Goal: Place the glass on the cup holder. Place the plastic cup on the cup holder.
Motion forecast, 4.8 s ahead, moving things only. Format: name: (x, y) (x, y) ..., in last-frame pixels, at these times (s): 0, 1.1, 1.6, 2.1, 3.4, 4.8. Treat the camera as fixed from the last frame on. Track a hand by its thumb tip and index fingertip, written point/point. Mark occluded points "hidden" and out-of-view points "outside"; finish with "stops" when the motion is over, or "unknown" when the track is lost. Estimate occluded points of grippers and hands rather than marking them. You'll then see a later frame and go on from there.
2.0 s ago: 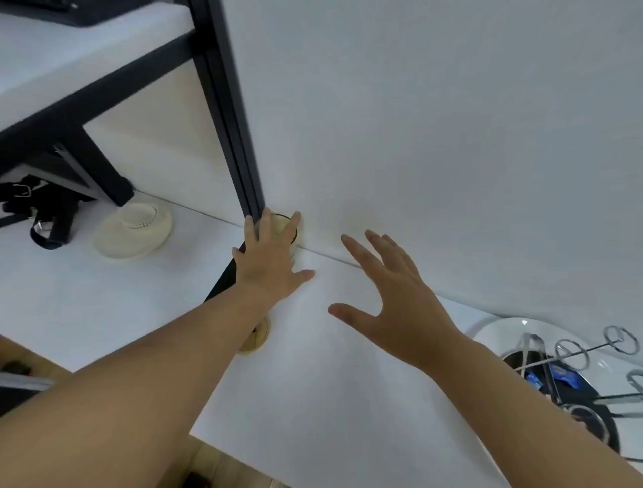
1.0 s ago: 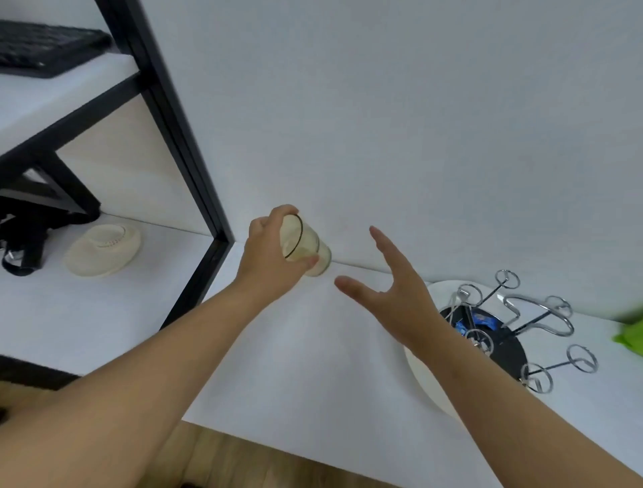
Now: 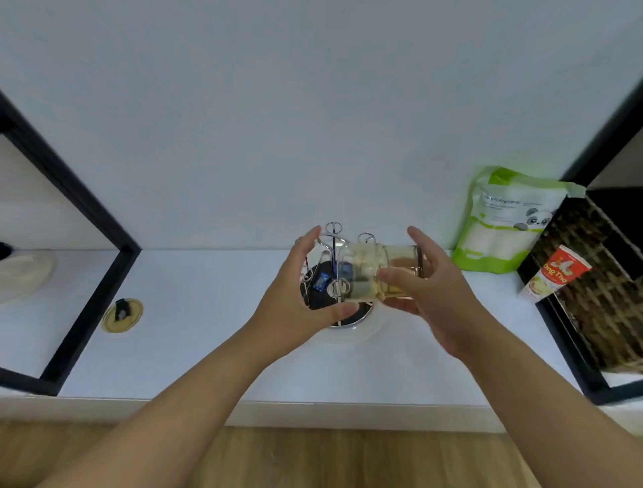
pale tinted drinking glass: (380, 272) (329, 295) (332, 300) (348, 298) (362, 273) hidden
metal pronged cup holder with round base: (338, 294) (338, 294) (330, 294) (332, 291) (328, 280) hidden
left hand: (357, 308)/(320, 227) (321, 316)/(300, 257) (316, 313)/(301, 259) (320, 315)/(310, 275) (327, 242)/(329, 194) unknown
right hand: (377, 275)/(406, 229) (328, 308)/(329, 268) (330, 312)/(330, 274) (348, 305)/(348, 259) (365, 243)/(382, 178) unknown

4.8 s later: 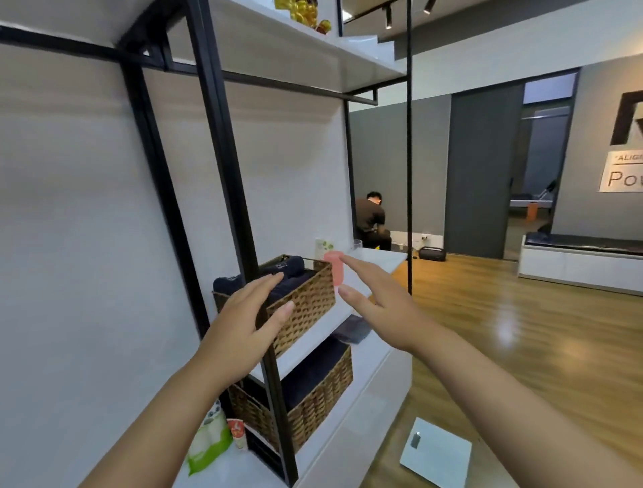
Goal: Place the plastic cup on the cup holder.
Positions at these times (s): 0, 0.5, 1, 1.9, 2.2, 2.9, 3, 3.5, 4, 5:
clear plastic cup: hidden (356, 245) (356, 245) (356, 245) (356, 245) (356, 245) (356, 245) (367, 230) (393, 222) (355, 293)
left hand: (289, 301)/(282, 270) (402, 240)/(388, 222) (412, 232)/(402, 220) (396, 236)/(387, 227) (382, 242)/(376, 232) (365, 246)/(356, 240) (365, 246)/(357, 240) (374, 232)/(365, 225) (400, 218)/(388, 210) (384, 277)/(333, 255)
right hand: (340, 284)/(339, 253) (452, 229)/(442, 212) (438, 224)/(435, 212) (413, 229)/(407, 219) (409, 235)/(401, 228) (381, 240)/(378, 233) (379, 240)/(376, 232) (383, 231)/(379, 223) (398, 228)/(389, 215) (384, 297)/(340, 270)

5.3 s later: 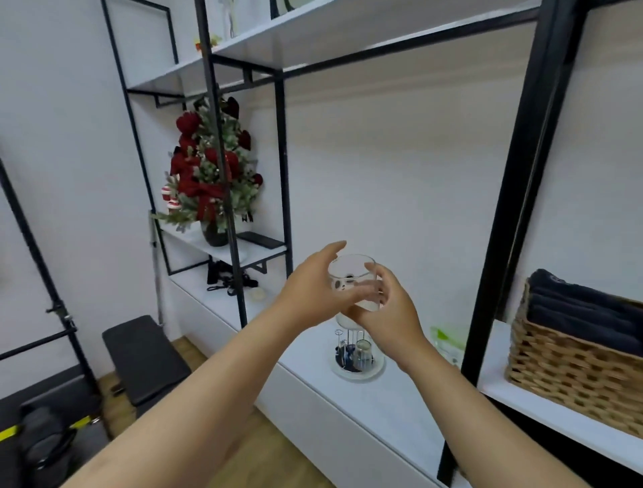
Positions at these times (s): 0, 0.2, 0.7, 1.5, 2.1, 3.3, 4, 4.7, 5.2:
pale tinted drinking glass: (364, 355) (364, 355) (364, 355) (364, 355) (364, 355) (364, 355) (364, 355) (371, 340) (369, 336)
clear plastic cup: (353, 290) (337, 274) (331, 243) (333, 275) (345, 329) (341, 341) (343, 345) (351, 349) (356, 348)
left hand: (373, 286)/(345, 238) (354, 269)/(332, 234) (334, 232)/(320, 219) (325, 285)/(325, 267) (341, 343)/(341, 323) (344, 354)/(341, 342) (324, 351)/(332, 337) (342, 339)/(345, 336) (345, 344)/(347, 337)
right hand: (339, 304)/(363, 264) (325, 285)/(344, 253) (333, 243)/(340, 241) (327, 274)/(342, 261) (338, 331)/(351, 315) (336, 345)/(344, 329) (339, 350)/(347, 335) (348, 354)/(355, 337) (352, 354)/(360, 335)

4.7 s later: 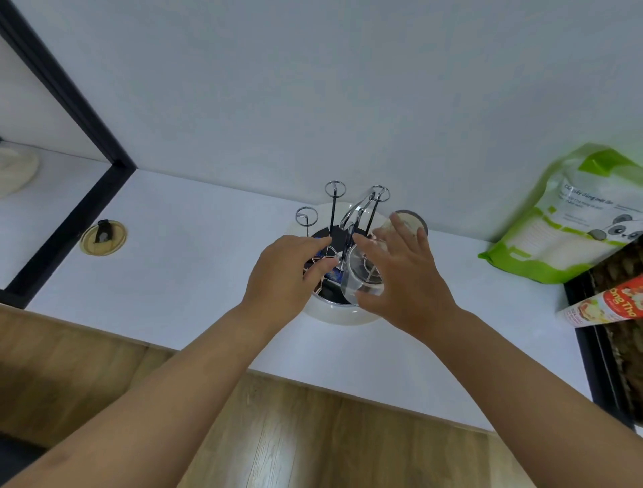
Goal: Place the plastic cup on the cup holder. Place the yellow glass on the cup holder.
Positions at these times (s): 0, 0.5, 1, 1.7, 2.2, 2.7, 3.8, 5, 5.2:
clear plastic cup: (364, 274) (379, 268) (387, 268) (398, 278) (398, 278) (398, 278) hidden hidden hidden
metal pronged cup holder with round base: (341, 267) (344, 264) (347, 266) (351, 275) (351, 275) (351, 275) hidden hidden hidden
left hand: (330, 258)/(327, 240) (346, 271)/(338, 241) (340, 277)/(332, 240) (331, 280)/(325, 238) unknown
right hand: (357, 289)/(358, 234) (370, 286)/(372, 225) (376, 288)/(383, 221) (410, 299)/(426, 226) unknown

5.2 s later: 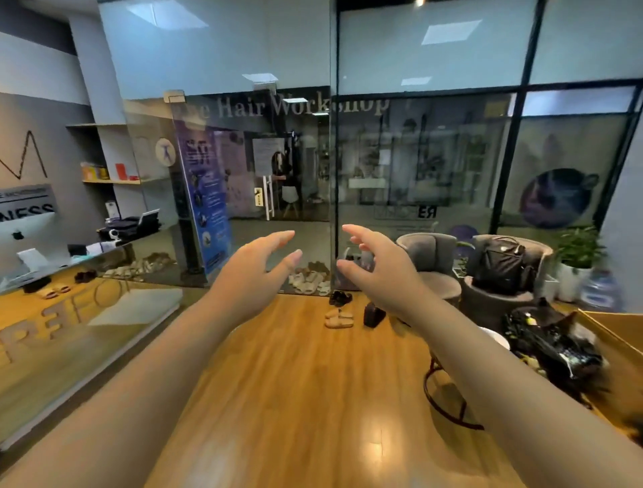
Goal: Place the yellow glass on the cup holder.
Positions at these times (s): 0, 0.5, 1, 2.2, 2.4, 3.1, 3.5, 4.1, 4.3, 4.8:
amber yellow glass: hidden (473, 357) (473, 357) (473, 357) (473, 357) (473, 357) (473, 357) (475, 357) (477, 350) (494, 292)
left hand: (299, 252)/(292, 227) (384, 208)/(386, 196) (453, 207)/(457, 197) (491, 277)/(484, 260) (490, 307)/(482, 287) (488, 357)/(478, 338) (484, 361)/(478, 342) (479, 361)/(478, 347) (481, 354)/(480, 339) (500, 294)/(498, 281)
right hand: (338, 260)/(345, 223) (418, 217)/(428, 194) (476, 212)/(488, 195) (497, 273)/(505, 265) (494, 295)/(502, 287) (489, 342)/(495, 333) (485, 344)/(490, 335) (483, 348)/(490, 338) (482, 347)/(491, 336) (485, 298)/(496, 286)

